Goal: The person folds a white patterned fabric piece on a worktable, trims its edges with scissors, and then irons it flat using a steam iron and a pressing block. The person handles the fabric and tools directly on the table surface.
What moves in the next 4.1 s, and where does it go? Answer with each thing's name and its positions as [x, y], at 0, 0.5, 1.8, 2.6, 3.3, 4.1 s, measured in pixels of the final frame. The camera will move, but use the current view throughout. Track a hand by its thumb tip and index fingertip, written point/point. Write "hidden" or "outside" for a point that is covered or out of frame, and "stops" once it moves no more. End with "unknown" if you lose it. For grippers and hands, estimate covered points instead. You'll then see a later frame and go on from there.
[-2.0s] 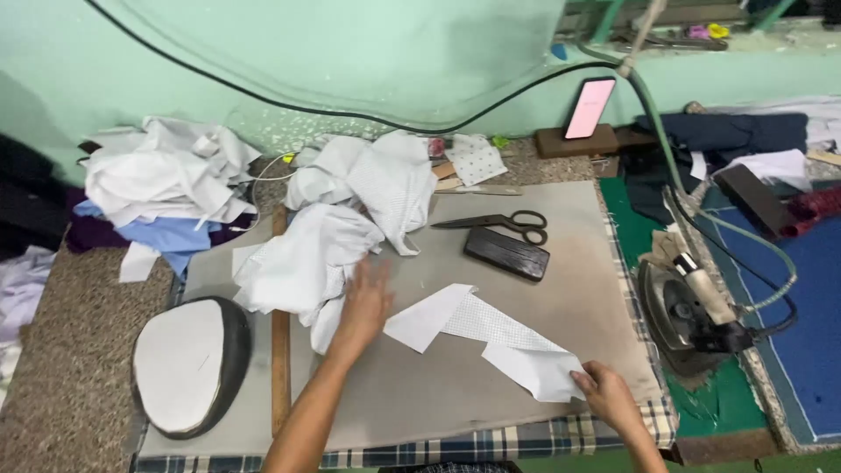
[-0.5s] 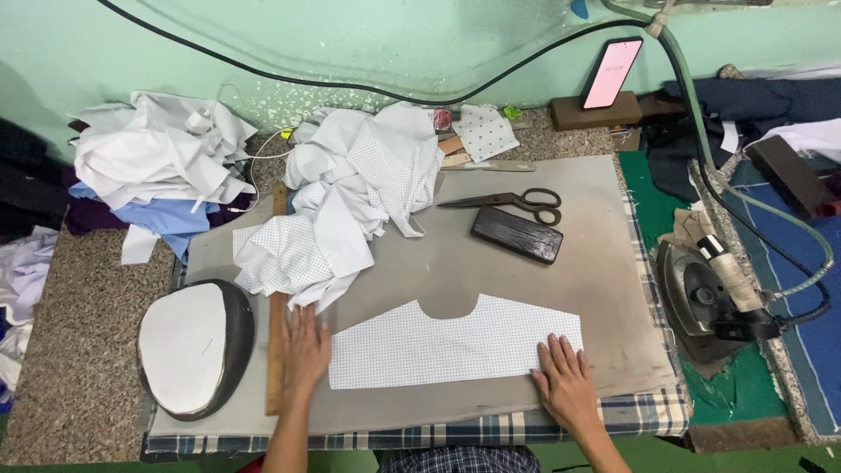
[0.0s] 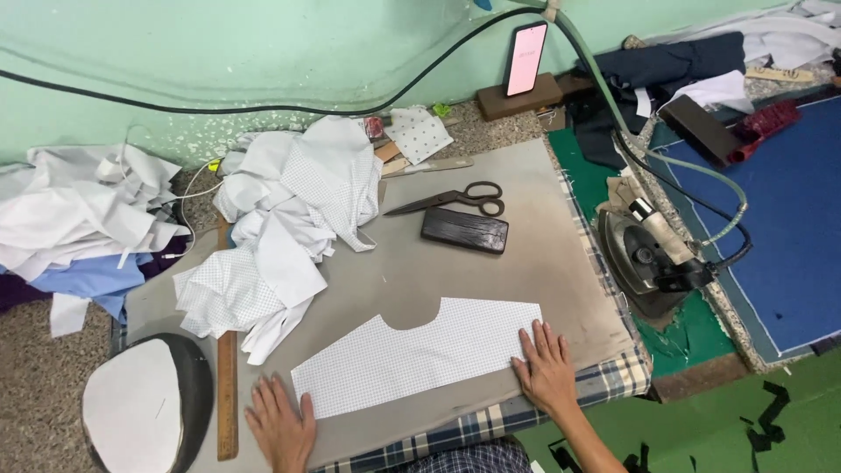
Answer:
white checked fabric yoke piece: [418, 355] [418, 355] [424, 362] [392, 379] stops
large dark tailor's scissors: [452, 197] [452, 197] [452, 197] [452, 197] [459, 194] [495, 318]
left hand: [306, 396]/[272, 376] [302, 400]/[269, 381] [371, 412]/[341, 387] [374, 408]/[349, 386] [384, 427]/[372, 426] [342, 394]/[333, 398]
right hand: [513, 361]/[521, 328] [525, 363]/[536, 331] [539, 338]/[543, 335] [482, 257]/[476, 243] [498, 201]/[468, 181] [512, 355]/[508, 340]

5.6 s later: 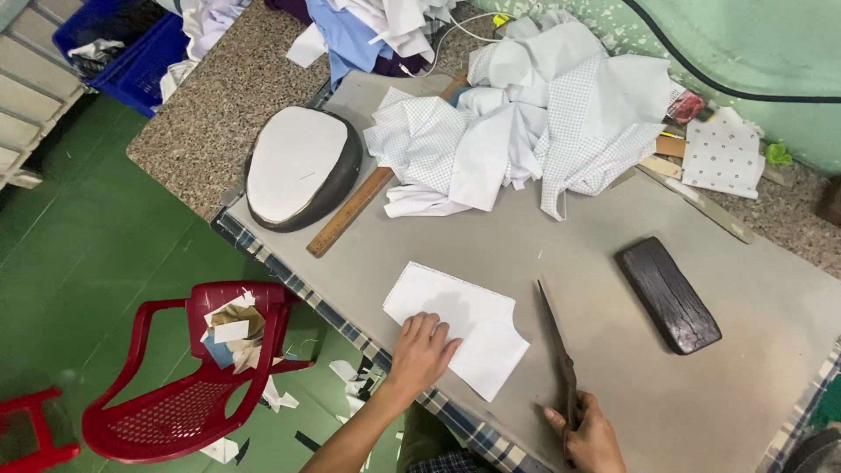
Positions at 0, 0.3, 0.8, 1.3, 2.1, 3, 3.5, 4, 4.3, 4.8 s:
white checked fabric yoke piece: [481, 162] [481, 162] [481, 162] [481, 162] [481, 162] [481, 162] [481, 162] [481, 162] [485, 162] [541, 405]
large dark tailor's scissors: [566, 365] [565, 363] [565, 366] [565, 395] [564, 448] [567, 430] [637, 328] [627, 326] stops
left hand: [461, 338]/[445, 328] [451, 327]/[434, 313] [448, 315]/[433, 302] [470, 342]/[454, 318] [530, 390]/[514, 341] [530, 390]/[519, 340] [434, 338]/[408, 303] [403, 285]/[389, 249] stops

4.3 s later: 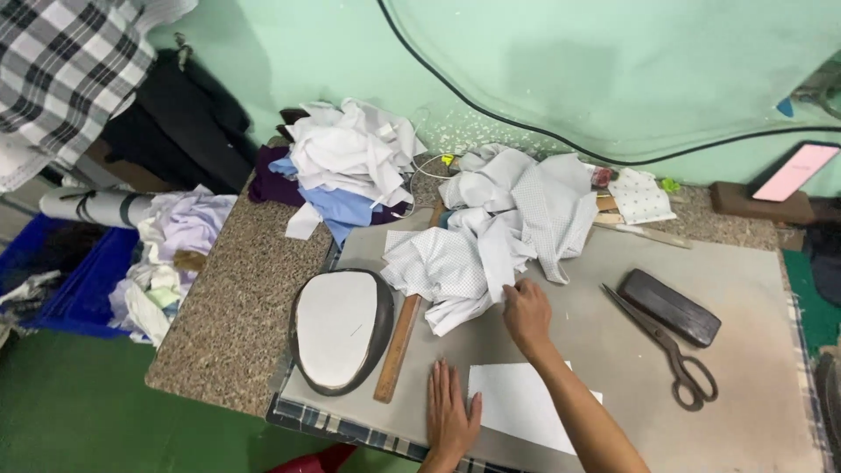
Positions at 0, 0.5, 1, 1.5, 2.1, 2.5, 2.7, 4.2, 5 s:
white checked fabric yoke piece: [523, 402] [523, 402] [524, 403] [503, 412] [472, 397] outside outside hidden hidden
white checked fabric yoke piece: [498, 263] [644, 443] [806, 450] [632, 384] [555, 398] outside outside hidden hidden
large dark tailor's scissors: [668, 346] [668, 346] [668, 346] [668, 346] [668, 346] [668, 346] [668, 346] [668, 346] [649, 276]
black rectangular pressing block: [669, 307] [669, 307] [669, 307] [669, 307] [669, 307] [669, 307] [669, 307] [669, 307] [648, 252]
left hand: [480, 393]/[456, 366] [477, 393]/[455, 365] [472, 379]/[456, 392] [469, 406]/[475, 413] [456, 427]/[458, 422] outside outside outside [553, 397]/[539, 362]
right hand: [513, 304]/[510, 297] outside outside [553, 384]/[561, 406] outside/[495, 435] [472, 417]/[442, 409] outside [514, 467]/[503, 454] [648, 289]/[650, 260]

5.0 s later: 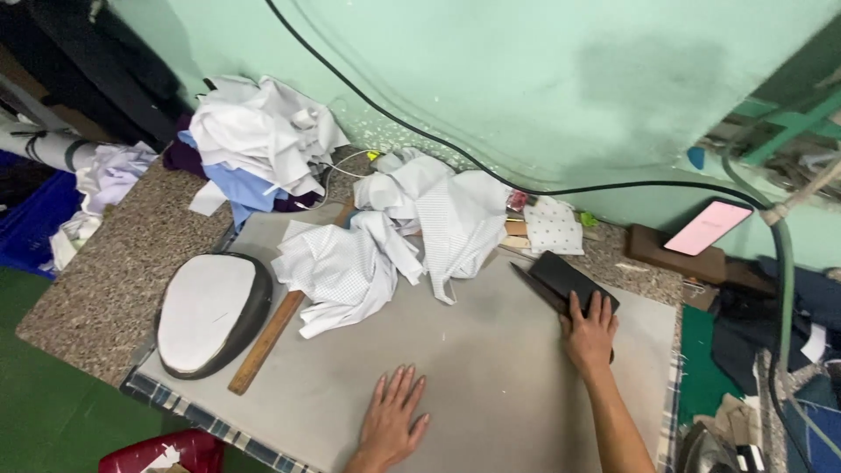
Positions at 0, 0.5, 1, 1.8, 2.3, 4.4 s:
large white shirt back panel: [361, 282] [348, 276] [462, 337] [498, 375] [431, 427] [429, 437]
left hand: [429, 417]/[424, 378] [375, 428]/[386, 394] [308, 352]/[291, 317] [375, 316]/[391, 299] [303, 407]/[328, 372] outside/[433, 471]
right hand: [564, 320]/[572, 291] [333, 304]/[377, 277] [523, 411]/[534, 399] [620, 467]/[617, 438] outside outside

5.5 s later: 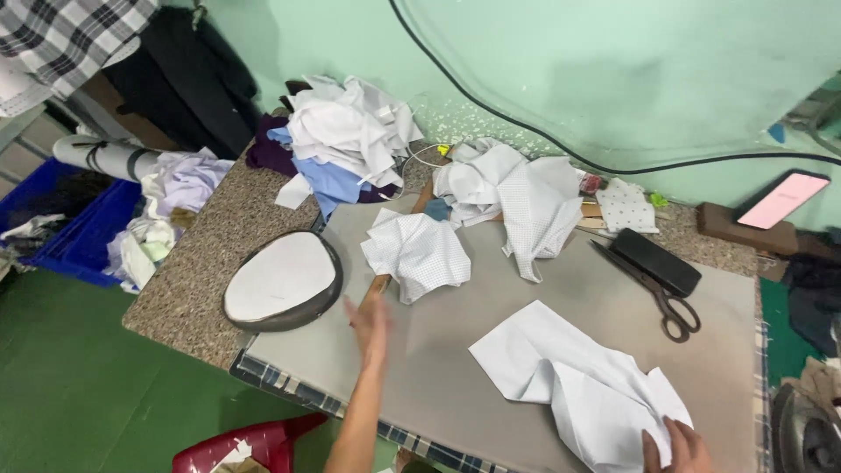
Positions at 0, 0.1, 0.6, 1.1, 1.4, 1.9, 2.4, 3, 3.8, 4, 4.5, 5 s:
large white shirt back panel: [585, 385] [589, 387] [603, 396] [602, 420] [601, 451] [637, 456] [623, 454] outside outside outside [473, 347] [478, 361]
crumpled white checked fabric piece: [417, 252] [419, 247] [496, 177] stops
long wooden ruler: [382, 280] [382, 280] [382, 280] [408, 258] [429, 210] [460, 181] stops
left hand: [378, 300]/[346, 296] [423, 261]/[382, 268] [442, 237]/[439, 228] [417, 302]/[415, 312] [472, 244]/[476, 247] [540, 388]/[546, 383] [553, 446]/[567, 411] outside outside/[369, 472] [337, 446]/[330, 442] [434, 347]/[423, 314] [428, 379]/[419, 339]
right hand: [647, 432]/[666, 420] [632, 427]/[650, 412] [577, 371]/[582, 358] [557, 396]/[561, 385] [559, 463]/[555, 434] [593, 427]/[592, 425] [547, 429]/[561, 418] outside outside outside [554, 421]/[596, 412] [543, 449]/[566, 422]

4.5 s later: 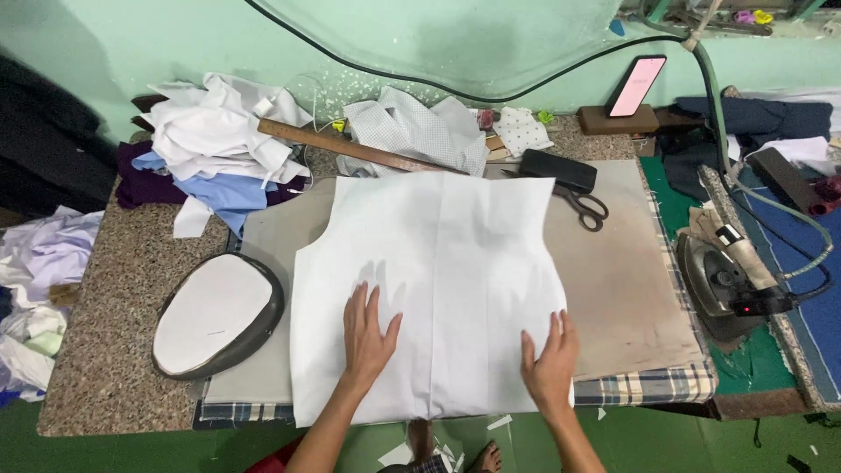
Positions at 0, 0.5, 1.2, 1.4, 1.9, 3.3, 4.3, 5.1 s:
large dark tailor's scissors: [566, 194] [566, 194] [566, 194] [566, 194] [566, 194] [600, 246] [549, 299] [547, 304]
large white shirt back panel: [434, 300] [443, 313] [470, 332] [475, 335] [457, 334] [464, 347] [453, 351] [454, 351]
left hand: [398, 315]/[376, 288] [404, 348]/[382, 316] [392, 376]/[362, 352] [429, 367]/[395, 350] [367, 375]/[320, 374] [595, 304]/[545, 307] [552, 314]/[552, 315] [552, 316]/[551, 317]
right hand: [524, 334]/[554, 311] [523, 363]/[534, 332] [570, 420]/[564, 395] [580, 387]/[570, 358] [553, 412]/[538, 373] [641, 264]/[616, 260] [583, 308]/[582, 319] [572, 318]/[580, 325]

